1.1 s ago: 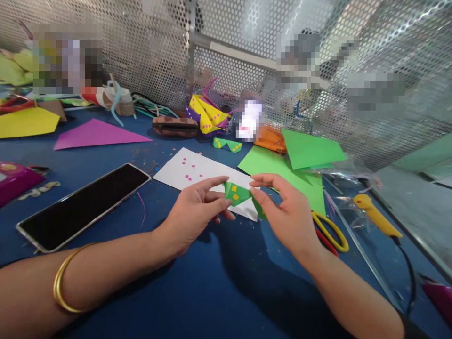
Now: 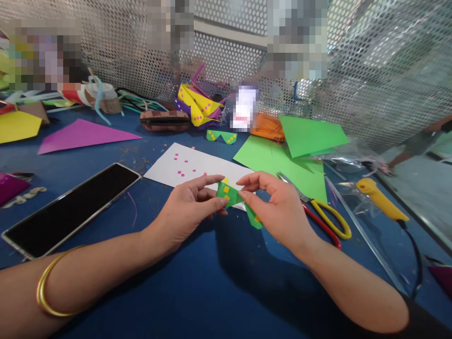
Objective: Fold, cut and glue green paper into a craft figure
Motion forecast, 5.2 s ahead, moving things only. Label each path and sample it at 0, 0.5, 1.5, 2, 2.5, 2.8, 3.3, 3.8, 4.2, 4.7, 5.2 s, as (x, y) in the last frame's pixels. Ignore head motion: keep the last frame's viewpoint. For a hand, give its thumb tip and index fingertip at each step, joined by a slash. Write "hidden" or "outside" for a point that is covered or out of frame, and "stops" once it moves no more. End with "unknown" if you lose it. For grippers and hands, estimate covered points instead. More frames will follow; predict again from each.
small green paper cutout with yellow squares: (239, 198) (237, 200) (239, 197) (240, 198) (239, 200) (240, 200) (232, 178) (233, 176) (237, 185) (227, 193) (228, 148)
left hand: (233, 199)/(227, 179) (232, 201)/(225, 181) (230, 198)/(227, 179) (230, 195)/(226, 181) (231, 196)/(227, 181) (233, 198)/(227, 181) (218, 175)/(211, 163) (218, 175)/(212, 162) (225, 185)/(219, 166) (222, 180)/(226, 191) (220, 187)/(220, 181)
right hand: (243, 192)/(238, 186) (240, 195)/(236, 189) (244, 192)/(239, 187) (243, 193)/(239, 188) (242, 193)/(238, 188) (241, 193)/(238, 189) (268, 163)/(267, 165) (247, 182)/(250, 169) (248, 179)/(247, 175) (239, 190)/(235, 196) (237, 145)/(234, 151)

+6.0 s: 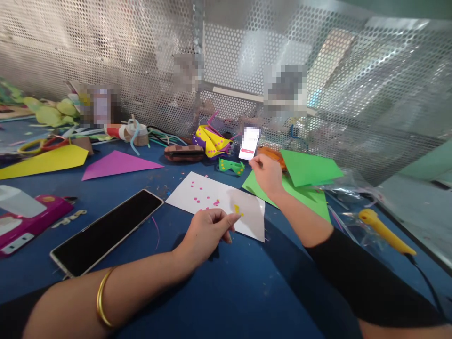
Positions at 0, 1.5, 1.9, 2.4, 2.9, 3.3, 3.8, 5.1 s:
small green paper cutout with yellow squares: (232, 168) (245, 166) (243, 166) (251, 174) stops
folded green paper sheet: (309, 169) (309, 169) (309, 169) (309, 169) (284, 197) (252, 234) (250, 236) (244, 254)
left hand: (241, 211)/(233, 232) (244, 169)/(243, 162) (241, 165)/(242, 158) (263, 174)/(261, 172) (278, 238)/(271, 235) (249, 205)/(259, 211) (244, 214)/(253, 219) (251, 230)/(253, 229)
right hand: (251, 162)/(250, 167) (281, 248)/(278, 254) (282, 248)/(281, 255) (309, 214)/(307, 208) unknown

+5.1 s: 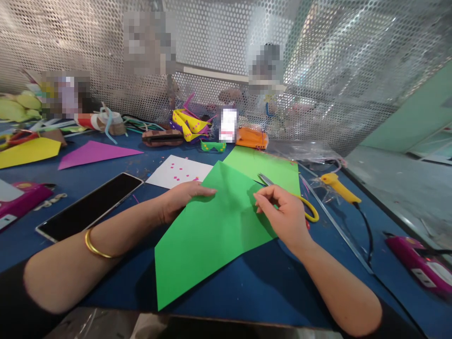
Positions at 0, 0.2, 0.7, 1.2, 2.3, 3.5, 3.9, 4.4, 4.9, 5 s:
folded green paper sheet: (219, 219) (219, 220) (220, 220) (219, 220) (222, 206) (247, 186) (233, 186) (231, 182) (230, 175) (231, 176)
left hand: (217, 195)/(222, 195) (218, 195)/(223, 197) (218, 195)/(224, 196) (218, 196)/(222, 197) (213, 187)/(216, 188) (226, 187)/(232, 195) (225, 189)/(225, 193) (224, 182)/(223, 194) (227, 198)/(222, 201) (227, 193)/(223, 199)
right hand: (256, 194)/(257, 201) (255, 196)/(258, 203) (253, 201)/(259, 208) (258, 197)/(260, 197) (299, 173)/(300, 167) (277, 181)/(281, 198) (276, 181)/(264, 192) (255, 195)/(263, 206) (253, 197)/(256, 202) (254, 199)/(259, 203)

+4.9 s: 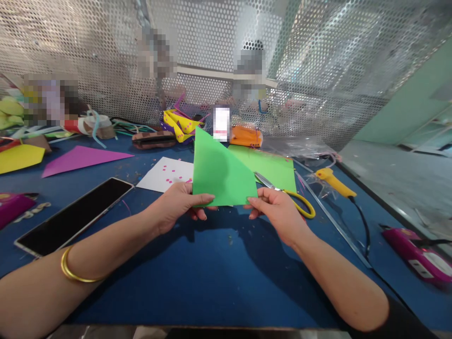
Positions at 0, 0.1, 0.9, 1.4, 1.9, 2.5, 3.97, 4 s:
folded green paper sheet: (221, 175) (222, 176) (219, 197) (219, 198) (217, 199) (217, 179) (211, 170) (212, 173)
left hand: (220, 199)/(215, 203) (219, 195)/(216, 200) (202, 177)/(201, 175) (193, 168)/(191, 170) (186, 165)/(185, 164) (222, 200)/(219, 202) stops
right hand: (247, 196)/(251, 202) (247, 199)/(253, 203) (254, 200)/(259, 201) (252, 201)/(260, 204) (251, 203)/(258, 204) (249, 196)/(252, 201) (233, 205)/(232, 210) (236, 204)/(233, 210)

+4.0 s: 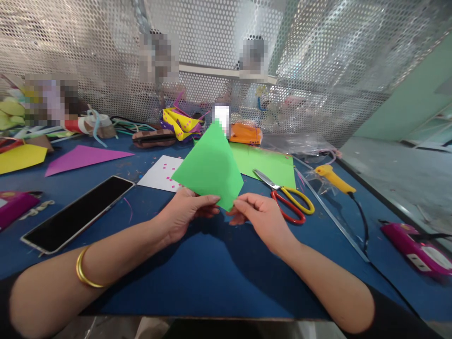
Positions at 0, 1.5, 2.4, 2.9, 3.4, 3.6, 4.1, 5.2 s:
folded green paper sheet: (211, 170) (228, 239) (238, 260) (216, 193) (206, 174) (208, 173) (208, 178) (189, 165)
scissors with red and yellow handles: (280, 191) (280, 191) (280, 191) (280, 191) (272, 183) (255, 178) (257, 182) (258, 197)
left hand: (222, 198)/(219, 201) (182, 270)/(204, 252) (236, 231)/(233, 231) (208, 187)/(210, 187) (193, 176)/(199, 173) (195, 176)/(201, 173) (209, 190)/(209, 188) (192, 181)/(189, 176)
right hand: (235, 200)/(232, 206) (272, 265)/(261, 261) (293, 227)/(281, 217) (285, 203)/(285, 194) (265, 196)/(264, 190) (244, 191)/(253, 194) (243, 194)/(248, 189) (254, 213)/(250, 203)

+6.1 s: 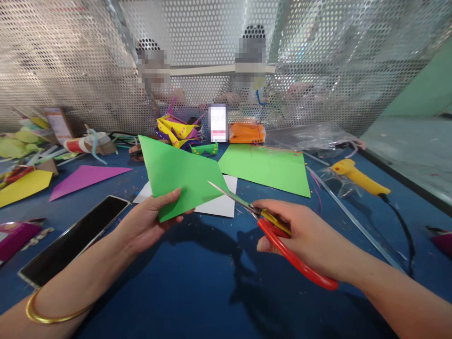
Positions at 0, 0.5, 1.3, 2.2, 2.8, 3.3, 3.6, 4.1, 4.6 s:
folded green paper sheet: (179, 178) (179, 177) (183, 179) (186, 184) (184, 182) (189, 187) (190, 187) stops
scissors with red and yellow handles: (261, 216) (260, 216) (260, 220) (257, 226) (254, 229) (254, 233) (253, 233) (256, 233) (257, 236)
left hand: (184, 196)/(183, 190) (184, 197)/(185, 190) (187, 197)/(185, 190) (186, 197)/(185, 191) (189, 200)/(188, 195) (195, 205)/(195, 204) (196, 207)/(197, 204) (196, 207)/(197, 203) (198, 209)/(198, 208)
right hand: (254, 243)/(250, 221) (253, 242)/(250, 222) (251, 236)/(253, 230) (247, 243)/(249, 238) (247, 253)/(260, 249) (250, 260)/(258, 248) (245, 251)/(257, 249) (244, 248)/(251, 246) (247, 252)/(253, 245)

